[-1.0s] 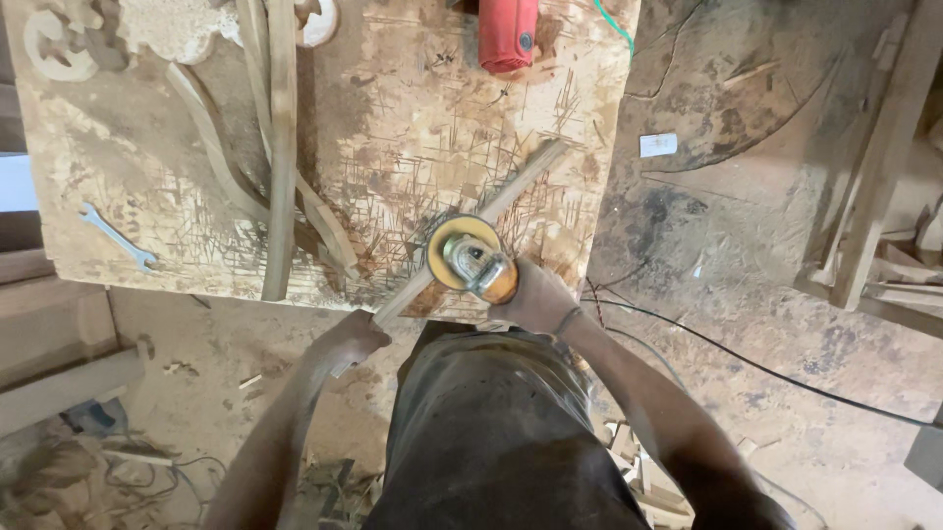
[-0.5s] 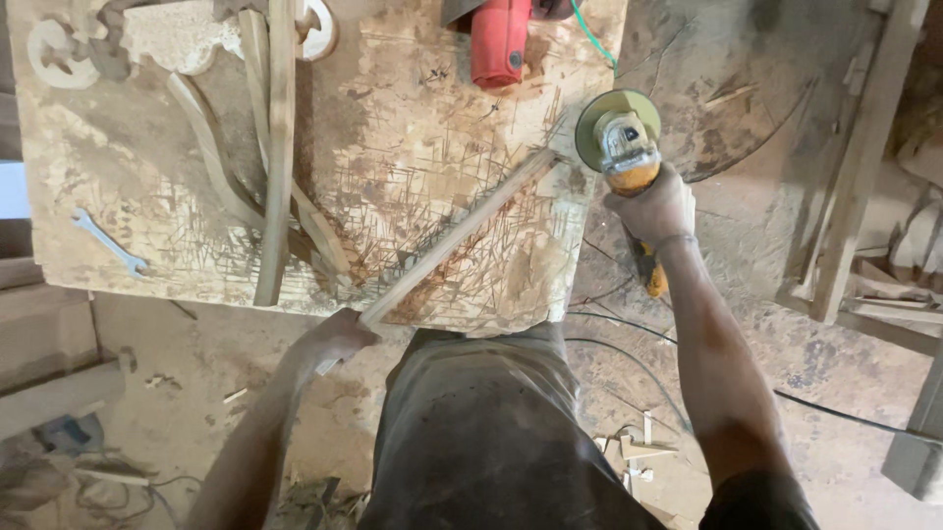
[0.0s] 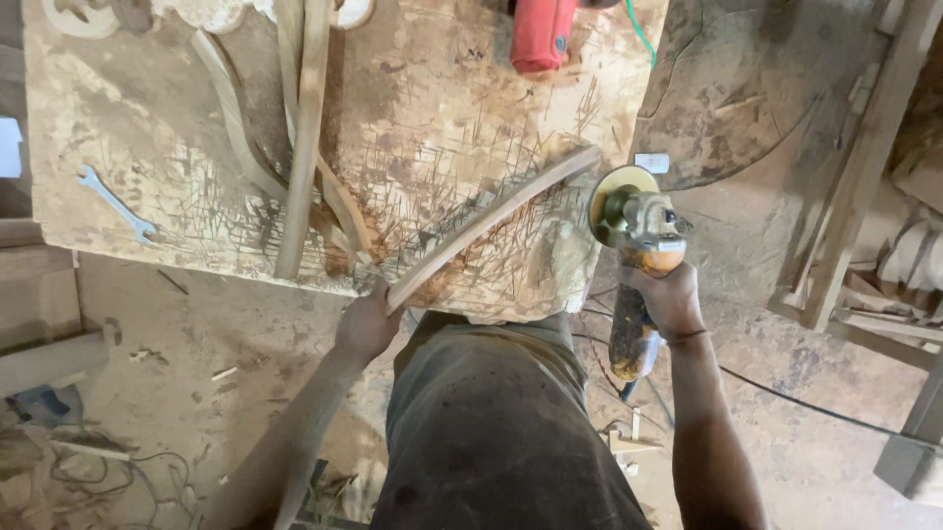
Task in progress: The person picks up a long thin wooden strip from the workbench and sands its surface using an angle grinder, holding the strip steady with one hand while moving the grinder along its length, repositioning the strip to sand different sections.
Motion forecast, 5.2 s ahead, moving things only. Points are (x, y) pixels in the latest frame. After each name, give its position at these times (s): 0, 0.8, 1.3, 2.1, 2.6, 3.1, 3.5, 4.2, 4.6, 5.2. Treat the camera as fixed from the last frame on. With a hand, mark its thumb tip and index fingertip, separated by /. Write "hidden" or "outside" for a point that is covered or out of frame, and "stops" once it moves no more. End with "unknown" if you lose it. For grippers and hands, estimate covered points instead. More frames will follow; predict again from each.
long curved wooden strip: (488, 219) (483, 230) (483, 229) (484, 227) (485, 223) (488, 225) (490, 224) (481, 230) stops
orange angle grinder: (650, 262) (618, 228) (634, 212) (574, 242) (633, 212) (633, 210) (642, 204) (631, 215) (612, 232) (562, 256)
left hand: (401, 308)/(386, 294) (397, 303)/(389, 296) (394, 306)/(382, 289) (393, 307)/(386, 298) (392, 315)/(380, 295) (384, 316)/(378, 298) (386, 310)/(389, 303) (394, 321)/(385, 303) (393, 321)/(386, 310) (386, 307)/(385, 302)
right hand: (621, 271)/(627, 257) (584, 248)/(598, 234) (597, 233)/(608, 224) (557, 262)/(572, 244) (599, 228)/(613, 221) (605, 232)/(615, 232) (611, 222)/(621, 221) (598, 230)/(609, 224) (584, 250)/(598, 241) (550, 282)/(559, 254)

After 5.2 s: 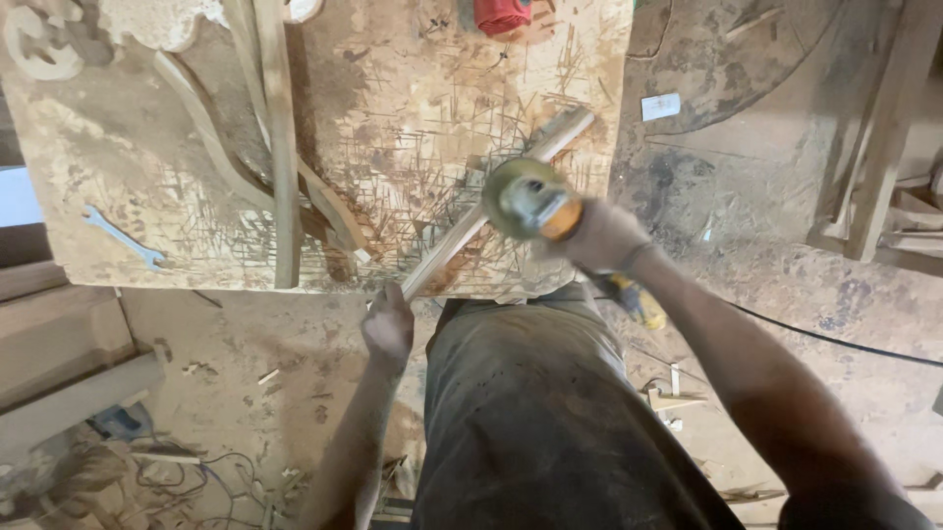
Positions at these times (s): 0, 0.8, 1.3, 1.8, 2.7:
long curved wooden strip: (480, 212) (492, 206) (497, 187) (486, 199) (486, 189)
orange angle grinder: (563, 224) (644, 155) (520, 257) (575, 208) (520, 264)
right hand: (552, 253)/(560, 222) (609, 186)/(626, 172) (517, 284)/(535, 253) (549, 233)/(565, 214) (512, 289)/(532, 254)

